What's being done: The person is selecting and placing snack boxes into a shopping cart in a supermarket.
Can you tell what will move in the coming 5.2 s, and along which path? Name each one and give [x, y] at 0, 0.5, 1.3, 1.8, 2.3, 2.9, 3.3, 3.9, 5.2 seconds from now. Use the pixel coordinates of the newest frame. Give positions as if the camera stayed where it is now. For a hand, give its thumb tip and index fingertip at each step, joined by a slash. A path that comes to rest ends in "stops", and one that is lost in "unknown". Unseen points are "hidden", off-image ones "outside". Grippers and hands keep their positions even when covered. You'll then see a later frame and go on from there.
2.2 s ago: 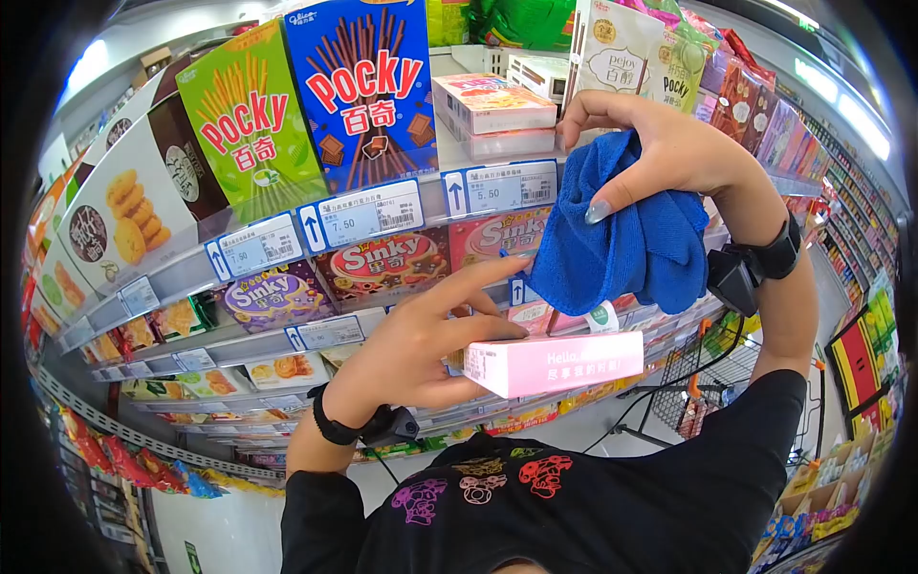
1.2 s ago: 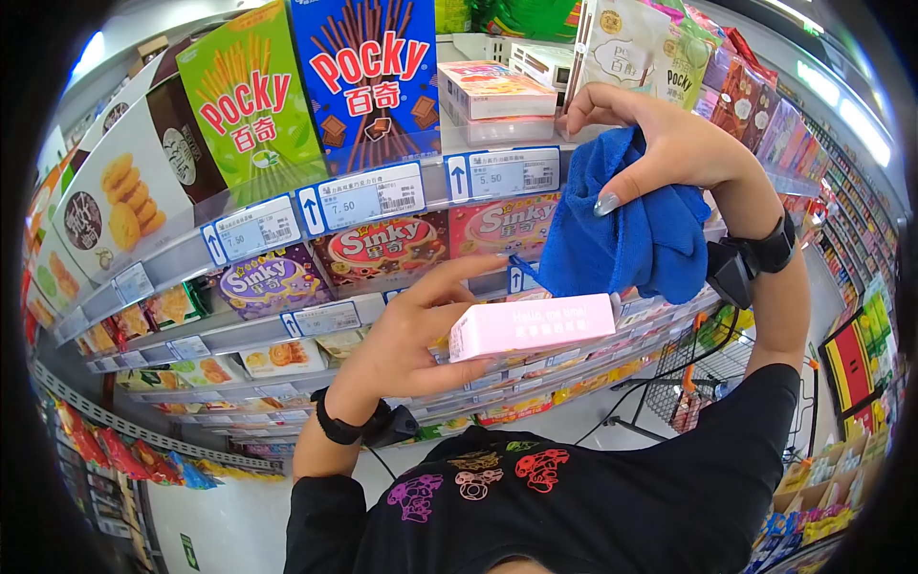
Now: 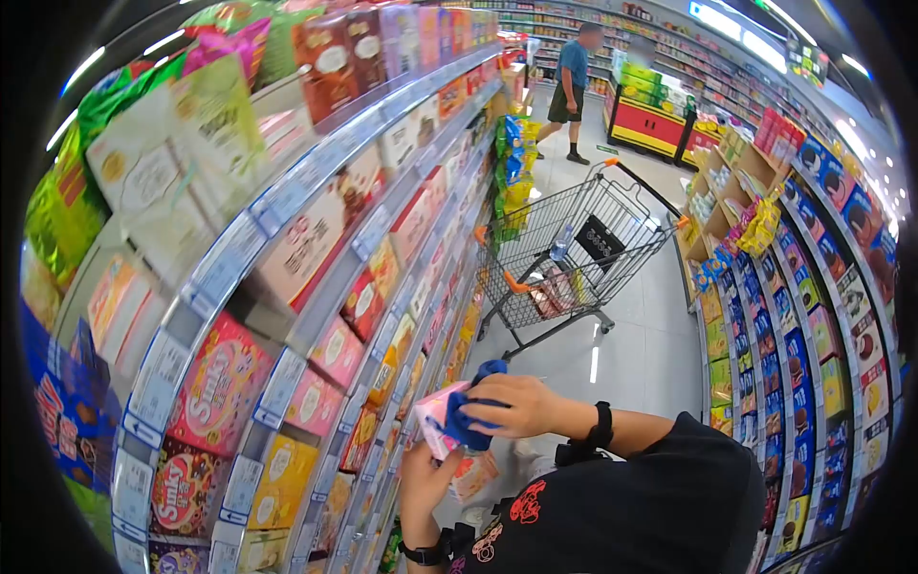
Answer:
pink snack box: [442, 418] [583, 324] [620, 252] [597, 216] hidden hidden hidden hidden [602, 192]
blue cleaning cloth: [473, 412] [620, 302] [648, 235] [619, 201] [633, 239] [642, 245] [634, 236] [625, 224] [617, 198]
left hand: [461, 452]/[454, 443] [600, 349]/[591, 350] [627, 266]/[620, 264] [602, 234]/[599, 231] [616, 256]/[606, 260] [621, 267]/[614, 269] [614, 263]/[610, 265] [603, 242]/[594, 245] [604, 204]/[602, 208]
right hand: [478, 424]/[467, 413] [612, 313]/[616, 297] [647, 240]/[663, 218] [623, 213]/[630, 181] [639, 248]/[641, 219] [647, 251]/[650, 226] [639, 242]/[642, 218] [629, 229]/[635, 207] [616, 202]/[628, 193]

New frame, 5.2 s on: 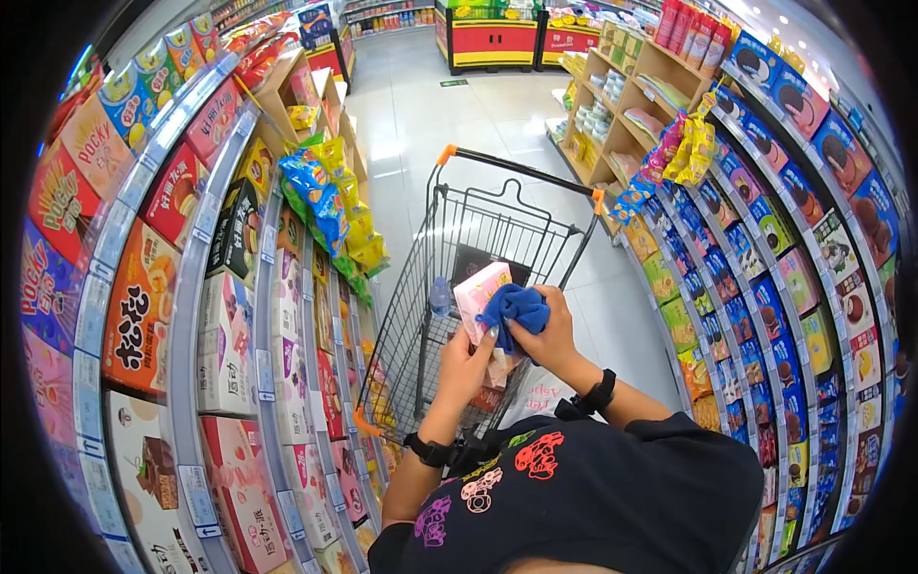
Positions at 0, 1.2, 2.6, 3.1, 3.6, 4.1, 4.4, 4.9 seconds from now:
pink snack box: [480, 298] [464, 279] [445, 287] [427, 306] [430, 311] [445, 337] [456, 353] [433, 384]
blue cleaning cloth: [515, 311] [485, 304] [490, 319] [475, 339] [480, 347] [483, 363] [481, 364] [457, 375]
left hand: [492, 334]/[489, 329] [435, 303]/[469, 285] [434, 307]/[448, 300] [425, 314]/[415, 305] [444, 321]/[424, 303] [438, 319]/[417, 300] [451, 334]/[429, 319] [417, 379]/[429, 376]
right hand: [514, 319]/[534, 292] [494, 315]/[500, 267] [494, 328]/[490, 273] [478, 353]/[473, 304] [476, 337]/[461, 331] [476, 336]/[457, 346] [471, 341]/[456, 353] [449, 371]/[448, 364]

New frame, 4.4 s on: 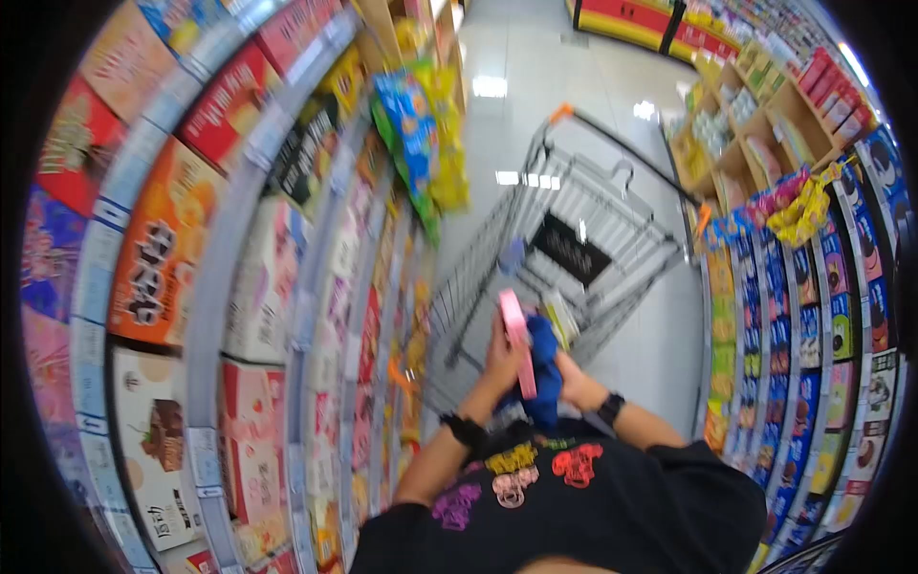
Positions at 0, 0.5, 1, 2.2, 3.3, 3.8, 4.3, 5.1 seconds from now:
pink snack box: [516, 342] [477, 353] [482, 372] [478, 361] [481, 371] stops
blue cleaning cloth: [541, 370] [509, 363] [503, 372] [507, 381] [506, 383] [510, 393] [462, 532] hidden
shopping cart with orange corners: [548, 265] [548, 265] [548, 265] [548, 265] [529, 292] [545, 319] stops
left hand: [525, 336]/[506, 307] [465, 349]/[478, 350] [471, 368]/[480, 371] [476, 368]/[475, 369] [467, 406]/[456, 399] [519, 457]/[496, 440] [487, 539]/[449, 535] unknown
right hand: [540, 343]/[519, 349] [503, 357]/[503, 348] [498, 367]/[505, 360] [503, 378]/[508, 363] [517, 392]/[514, 368] [520, 397]/[514, 375] [472, 531]/[450, 519] unknown

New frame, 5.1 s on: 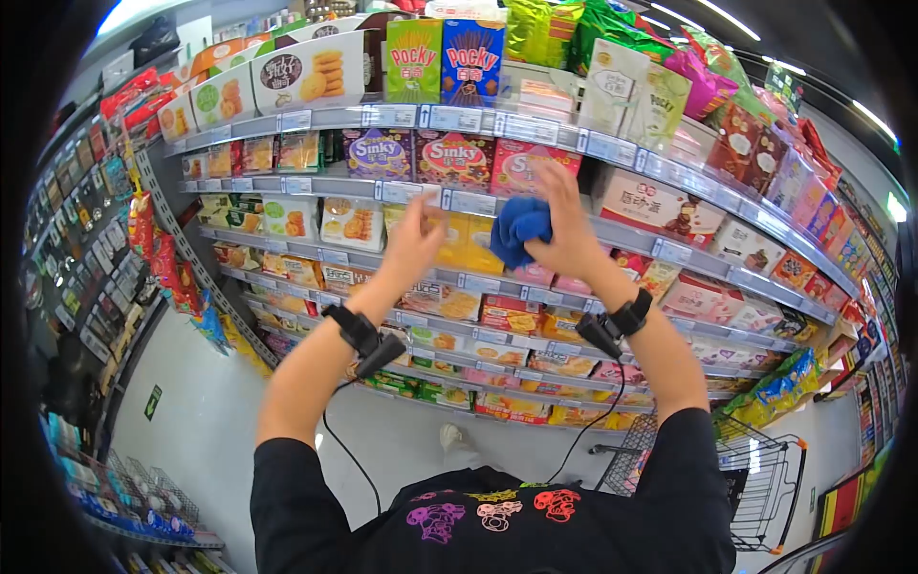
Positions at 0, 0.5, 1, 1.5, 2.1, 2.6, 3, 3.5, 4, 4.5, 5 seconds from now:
blue cleaning cloth: [521, 230] [493, 147] [483, 133] [488, 138] [494, 128] [550, 188] [533, 265] [432, 421] [552, 511] outside [678, 561]
blue Pocky box: [470, 63] [470, 63] [470, 63] [476, 63] [494, 56] [582, 122] [538, 228] [452, 371] [538, 473] outside [670, 556]
left hand: [444, 225]/[436, 196] [446, 98]/[426, 72] [457, 106]/[438, 72] [456, 104]/[448, 72] [468, 112]/[450, 55] [515, 176]/[524, 119] [505, 248]/[526, 201] [422, 401]/[471, 335] [507, 511]/[540, 483] outside outside/[655, 558]
right hand: [533, 234]/[536, 169] [500, 134]/[524, 70] [496, 129]/[512, 58] [504, 133]/[517, 63] [513, 136]/[542, 61] [536, 170]/[620, 156] [541, 254]/[581, 223] [454, 414]/[481, 362] [565, 509]/[606, 489] outside [664, 559]/[683, 552]

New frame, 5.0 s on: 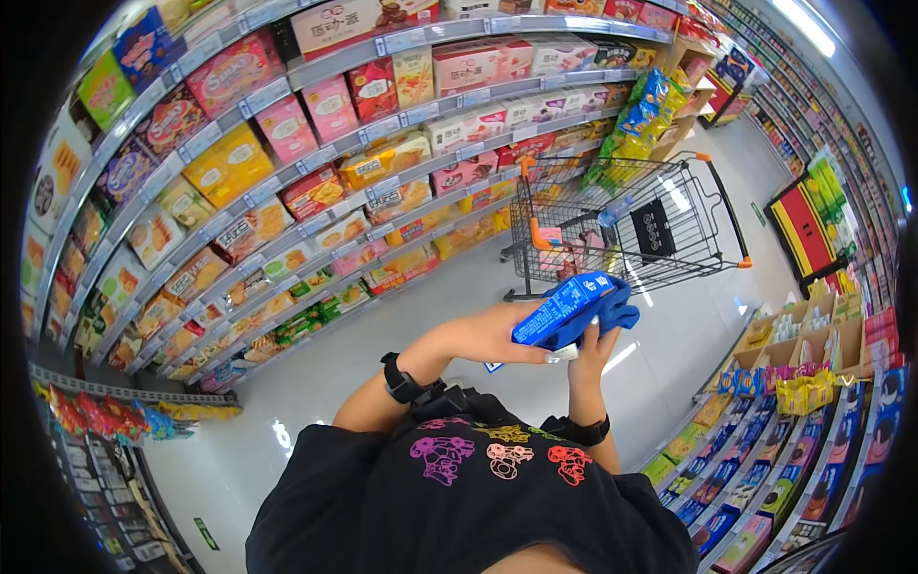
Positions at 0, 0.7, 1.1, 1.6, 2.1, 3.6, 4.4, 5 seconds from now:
blue cleaning cloth: [608, 311] [676, 255] [659, 225] [656, 220] [668, 222] [677, 203] [654, 187] [660, 206]
blue Pocky box: [564, 309] [629, 261] [639, 238] [639, 229] [643, 222] [644, 195] [641, 163] [632, 170]
left hand: [544, 367]/[563, 320] [605, 286]/[616, 262] [620, 263]/[624, 237] [624, 257]/[621, 229] [627, 246]/[632, 222] [629, 221]/[633, 187] [642, 176]/[640, 177] [620, 162]/[627, 177]
right hand: [587, 316]/[609, 299] [681, 255]/[695, 245] [658, 231]/[664, 209] [659, 222]/[669, 205] [670, 226]/[683, 212] [678, 200]/[694, 192] [644, 199]/[660, 176] [664, 199]/[658, 192]

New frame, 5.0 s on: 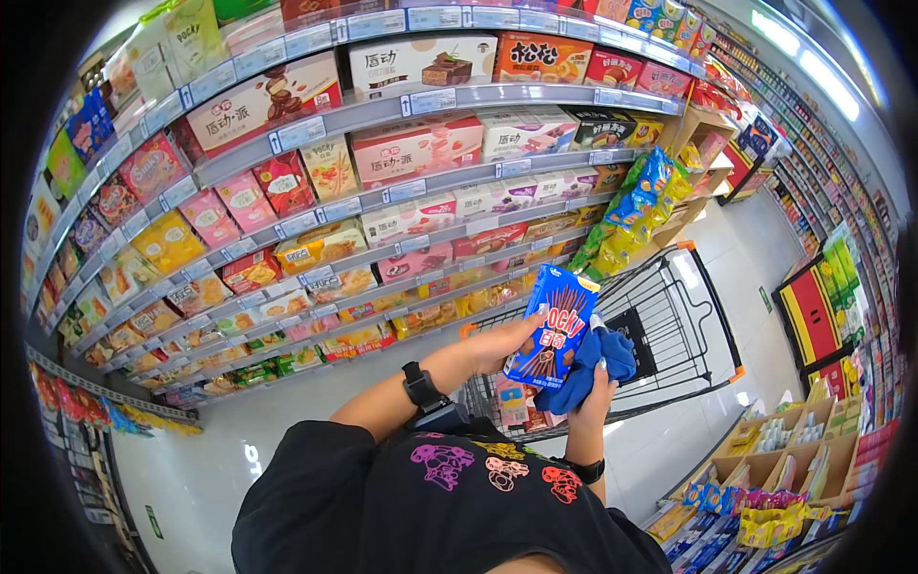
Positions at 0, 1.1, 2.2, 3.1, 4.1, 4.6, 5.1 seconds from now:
blue cleaning cloth: [595, 367] [540, 374] [584, 373] [560, 383] [502, 433] [496, 438] [493, 407]
blue Pocky box: [552, 327] [527, 301] [538, 340] [530, 371] [503, 411] [498, 419] [487, 379]
left hand: [541, 311]/[555, 325] [535, 304]/[530, 283] [531, 330]/[529, 307] [530, 353]/[533, 359] [497, 416]/[496, 417] [491, 428]/[488, 429] [471, 403]/[479, 384]
right hand: [600, 362]/[600, 345] [533, 383]/[532, 363] [575, 373]/[580, 353] [564, 375]/[560, 368] [508, 417]/[509, 417] [499, 435]/[503, 432] [484, 409]/[490, 396]

